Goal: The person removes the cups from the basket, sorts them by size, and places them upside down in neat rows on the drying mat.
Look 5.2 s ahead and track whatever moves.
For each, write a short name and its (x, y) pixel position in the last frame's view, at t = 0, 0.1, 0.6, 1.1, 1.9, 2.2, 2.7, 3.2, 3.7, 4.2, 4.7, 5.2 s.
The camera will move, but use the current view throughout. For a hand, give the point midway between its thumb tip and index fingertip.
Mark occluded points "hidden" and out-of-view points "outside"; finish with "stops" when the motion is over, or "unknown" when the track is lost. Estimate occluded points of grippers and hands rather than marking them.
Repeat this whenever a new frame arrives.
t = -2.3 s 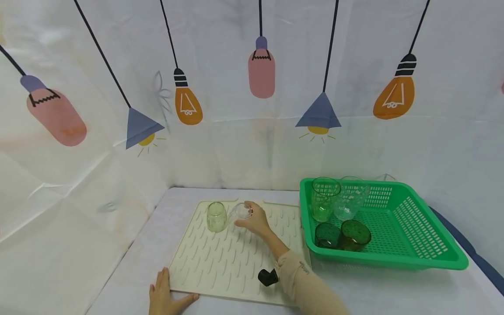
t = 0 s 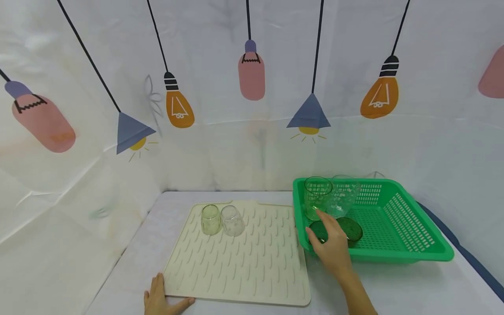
small amber glass: (350, 232) (350, 232) (350, 232) (345, 232) (349, 228) (353, 224) (349, 227) (342, 230) (327, 234) (315, 238) (303, 241) (292, 243)
right hand: (314, 223) (327, 224) (356, 231) (347, 233) (351, 227) (356, 220) (354, 224) (346, 229) (332, 234) (319, 238) (305, 241) (294, 242)

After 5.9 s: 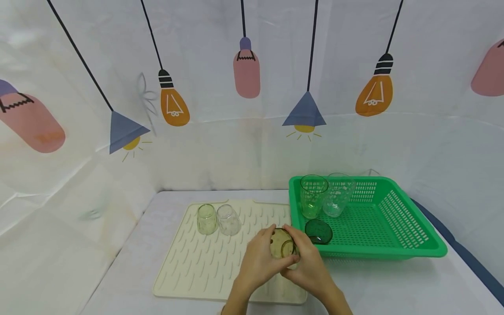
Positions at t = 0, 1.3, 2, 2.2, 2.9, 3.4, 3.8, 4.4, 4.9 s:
small amber glass: (283, 244) (286, 248) (289, 245) (288, 246) (288, 246) (286, 243) (277, 234) (263, 220) (256, 219)
left hand: (288, 242) (276, 245) (235, 268) (209, 277) (171, 296) stops
right hand: (283, 248) (296, 247) (299, 246) (298, 246) (297, 246) (295, 244) (287, 234) (270, 219) (260, 216)

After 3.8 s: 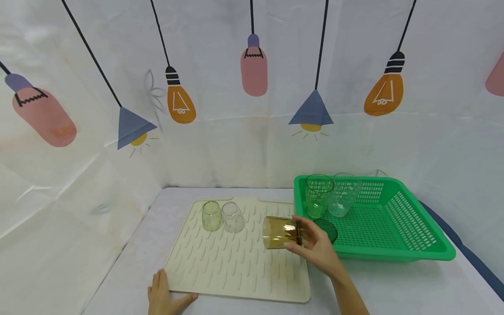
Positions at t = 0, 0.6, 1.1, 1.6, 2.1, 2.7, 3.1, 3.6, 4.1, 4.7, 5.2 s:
small amber glass: (282, 233) (268, 219) (261, 218) (255, 219) stops
right hand: (291, 233) (275, 218) (265, 214) (257, 215) (253, 215) (257, 215) (261, 217) (265, 215) (299, 219) (318, 232) (317, 234)

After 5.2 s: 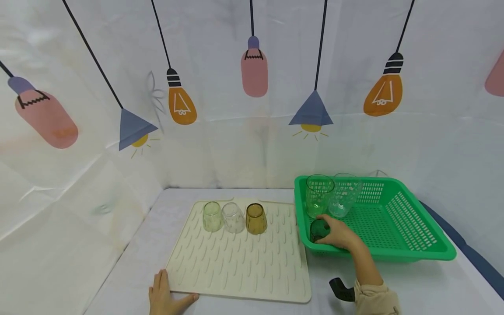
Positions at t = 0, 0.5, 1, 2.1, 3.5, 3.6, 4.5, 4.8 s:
small smoky gray glass: (320, 230) (320, 229) (324, 220) (317, 236) (287, 249) stops
right hand: (318, 234) (322, 231) (326, 219) (318, 238) (287, 253) (287, 253) (300, 249) (295, 251)

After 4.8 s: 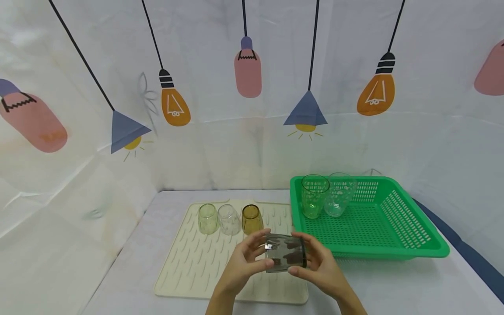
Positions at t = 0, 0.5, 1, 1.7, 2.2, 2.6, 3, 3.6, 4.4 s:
small smoky gray glass: (285, 252) (288, 248) (290, 236) (282, 212) (272, 210) (269, 211) (273, 215) (273, 221) (274, 221)
left hand: (272, 248) (234, 252) (184, 278) (169, 294) (169, 293) unknown
right hand: (292, 252) (296, 248) (297, 236) (287, 211) (275, 209) (273, 211) (275, 214) (271, 219) (289, 199)

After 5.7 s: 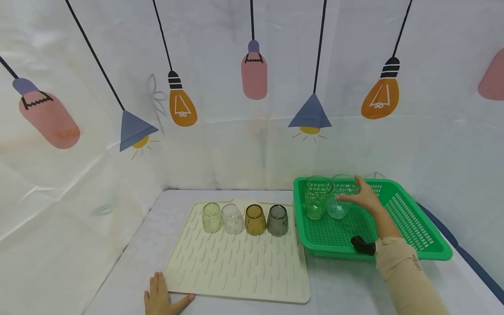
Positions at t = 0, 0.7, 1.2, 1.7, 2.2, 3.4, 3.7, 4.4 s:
tall clear glass: (342, 197) (350, 201) (355, 203) (349, 206) (339, 213) (302, 234) (292, 238) (285, 243)
left hand: (173, 291) (173, 290) (176, 287) (189, 271) (216, 256) (280, 229) (288, 231) (290, 241)
right hand: (350, 187) (357, 187) (365, 189) (362, 193) (351, 201) (305, 227) (294, 233) (280, 244)

